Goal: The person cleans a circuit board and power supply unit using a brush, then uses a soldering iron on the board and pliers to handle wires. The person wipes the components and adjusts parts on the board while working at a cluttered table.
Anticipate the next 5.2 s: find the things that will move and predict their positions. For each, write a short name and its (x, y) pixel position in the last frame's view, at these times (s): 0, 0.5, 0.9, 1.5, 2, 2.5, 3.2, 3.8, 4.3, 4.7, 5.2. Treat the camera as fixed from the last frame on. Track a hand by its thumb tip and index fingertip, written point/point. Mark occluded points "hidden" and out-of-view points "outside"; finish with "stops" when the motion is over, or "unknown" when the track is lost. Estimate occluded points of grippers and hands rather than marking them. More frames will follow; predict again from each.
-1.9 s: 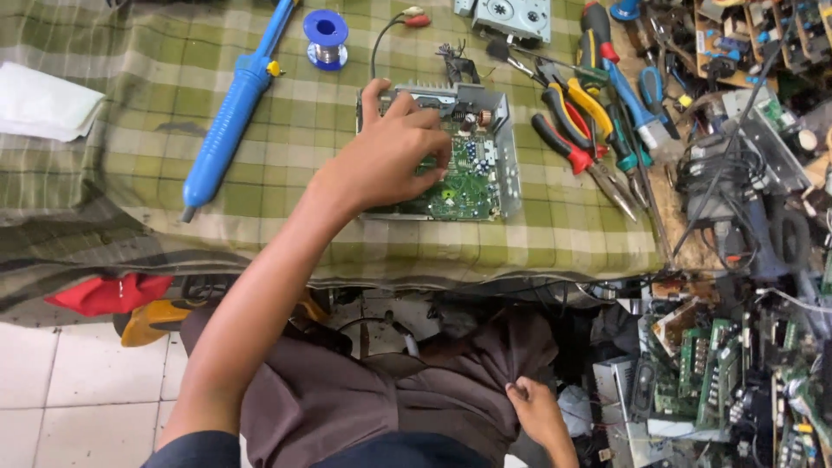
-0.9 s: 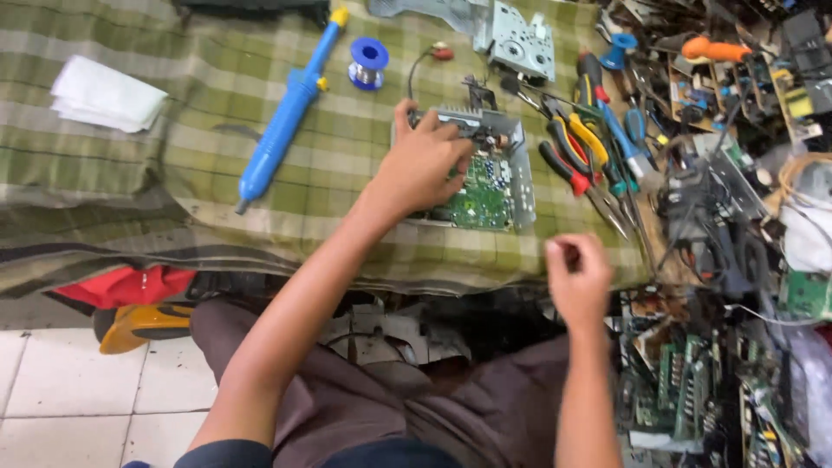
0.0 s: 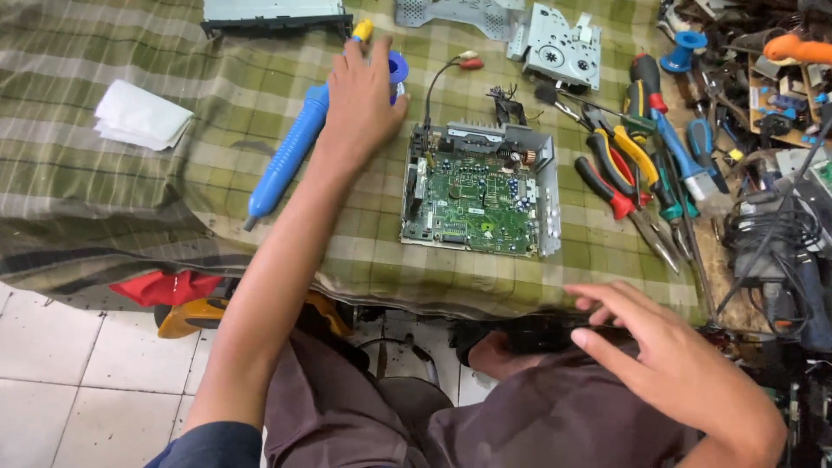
blue spool of solder wire: (395, 77) (467, 142) (489, 194) (498, 83) (477, 118) (473, 124) (474, 156) (478, 165) stops
orange-handled soldering iron: (793, 47) (793, 47) (793, 47) (793, 47) (787, 45) (705, 116) (538, 261) stops
left hand: (405, 98)/(389, 44) (490, 152)/(495, 102) (512, 200)/(518, 159) (504, 116)/(520, 96) (472, 136)/(470, 119) (455, 130)/(466, 121) (449, 151)/(453, 146) (443, 153)/(453, 153) stops
right hand: (578, 333)/(559, 292) (560, 186)/(556, 114) (531, 198)/(536, 189) (790, 101)/(800, 99) (813, 59)/(804, 54) (690, 180)/(698, 180) (562, 295)/(578, 305) (561, 294)/(577, 305) (558, 296)/(573, 306) (557, 295)/(572, 303) (556, 298)/(572, 311)

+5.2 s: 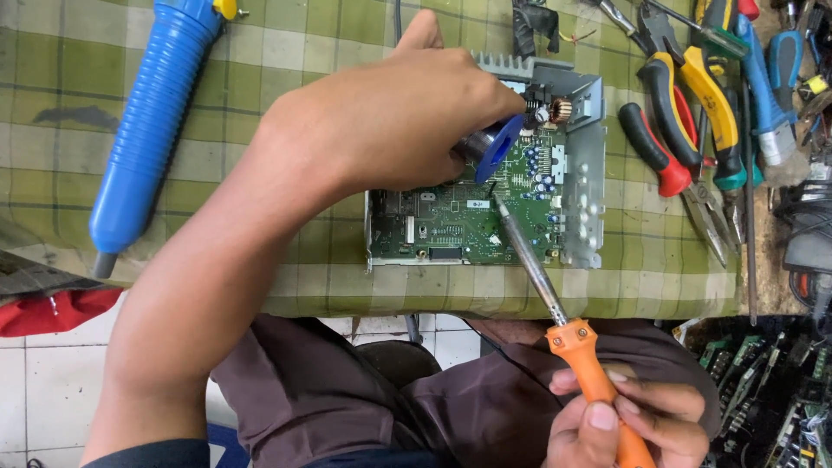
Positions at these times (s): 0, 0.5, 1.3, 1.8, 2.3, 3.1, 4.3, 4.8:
blue spool of solder wire: (489, 146) (488, 146) hidden hidden hidden outside stops
orange-handled soldering iron: (577, 350) (573, 348) (617, 358) (690, 385) (763, 413) (787, 409) (623, 384) (623, 378)
right hand: (609, 402)/(628, 413) (604, 404)/(623, 409) (663, 415)/(671, 419) unknown

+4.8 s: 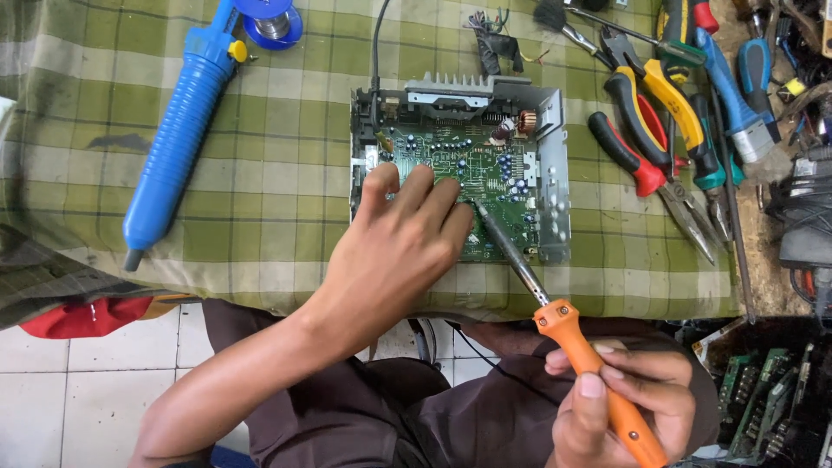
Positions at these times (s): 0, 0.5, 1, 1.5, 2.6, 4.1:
orange-handled soldering iron: (563, 329) (565, 327) (567, 331) (565, 328) (576, 333) (685, 355)
left hand: (417, 219)/(435, 231) (423, 211)/(440, 228) (421, 213)/(441, 223) (424, 212)/(442, 225) (423, 210)/(443, 224) (410, 214)/(447, 216)
right hand: (595, 374)/(610, 381) (595, 372)/(609, 379) (599, 376)/(612, 381) (596, 374)/(612, 380) (614, 387)/(630, 386) (743, 427)/(738, 417)

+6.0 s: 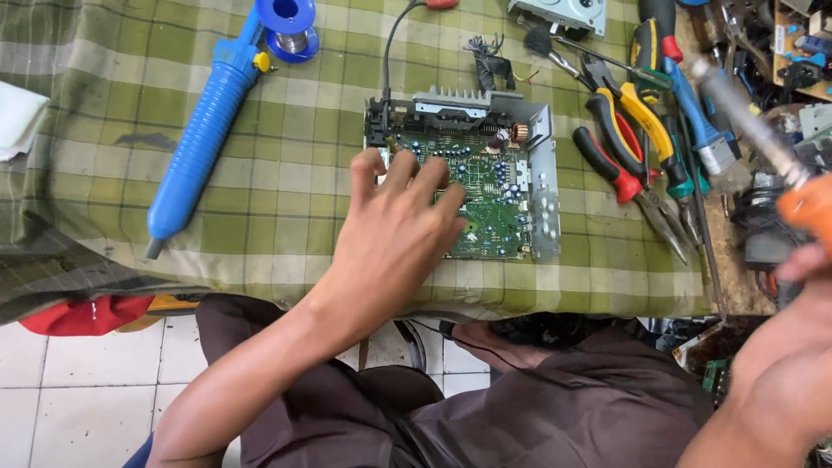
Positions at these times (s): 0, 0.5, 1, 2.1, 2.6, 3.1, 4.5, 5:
left hand: (447, 219)/(442, 202) (462, 207)/(455, 200) (473, 182)/(450, 187) (477, 182)/(472, 162) (465, 62)/(474, 45) (400, 140)/(388, 103) (453, 118)/(426, 72) (468, 236)/(472, 214)

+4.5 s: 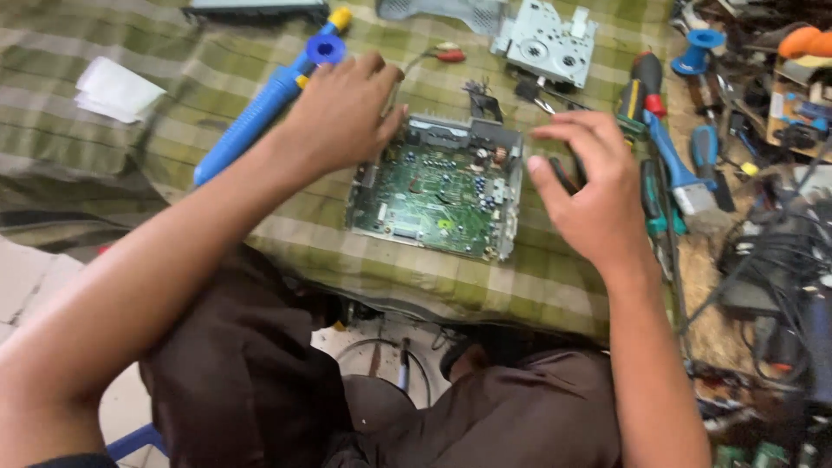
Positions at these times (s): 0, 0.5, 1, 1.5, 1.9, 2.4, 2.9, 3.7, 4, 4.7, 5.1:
yellow and black cutting pliers: hidden (594, 141) (623, 127) (654, 139) (589, 231) (562, 262) (542, 276) (497, 281) (491, 278) (487, 278) (491, 286)
left hand: (408, 112)/(395, 81) (409, 203)/(418, 189) (440, 184)/(435, 176) (425, 177)/(420, 168) (431, 166)/(419, 165) (431, 166)/(419, 164) (428, 174)/(420, 171) (425, 167)/(414, 165) (424, 162)/(415, 162) (414, 171)/(409, 169) (419, 169)/(408, 166)
right hand: (534, 157)/(536, 136) (565, 161)/(590, 152) (601, 116)/(612, 123) (610, 105)/(583, 99) (526, 196)/(549, 200) (506, 226)/(532, 235) (487, 229)/(508, 241) (442, 244)/(462, 254) (435, 239)/(454, 251) (426, 238)/(443, 247) (436, 241)/(448, 252)

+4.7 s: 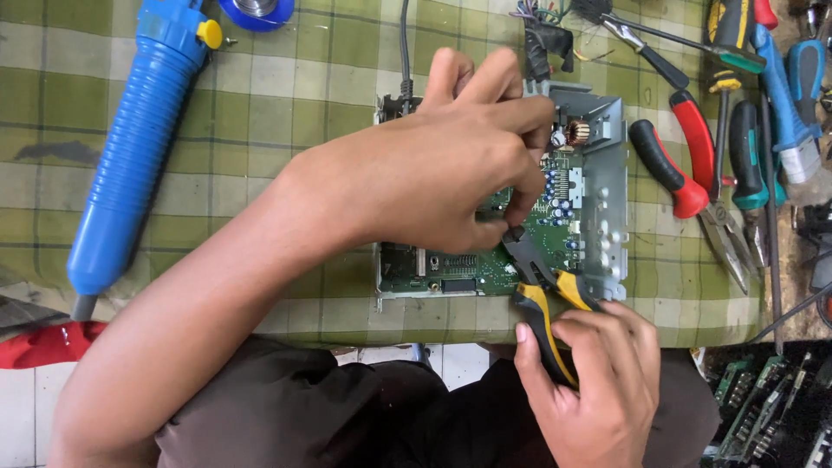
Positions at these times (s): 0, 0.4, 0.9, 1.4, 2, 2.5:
yellow and black cutting pliers: (549, 291) (558, 304) (564, 302) (551, 296) (605, 307) (601, 264)
left hand: (493, 222)/(491, 225) (495, 210)/(484, 216) (508, 200)/(483, 202) (518, 182)/(477, 185) (505, 181)/(487, 180) (511, 168)/(470, 174)
right hand: (523, 322)/(554, 335) (544, 332)/(566, 346) (562, 334)/(589, 341) (544, 327)/(571, 341) (603, 345)/(628, 349) (623, 299)/(662, 294)

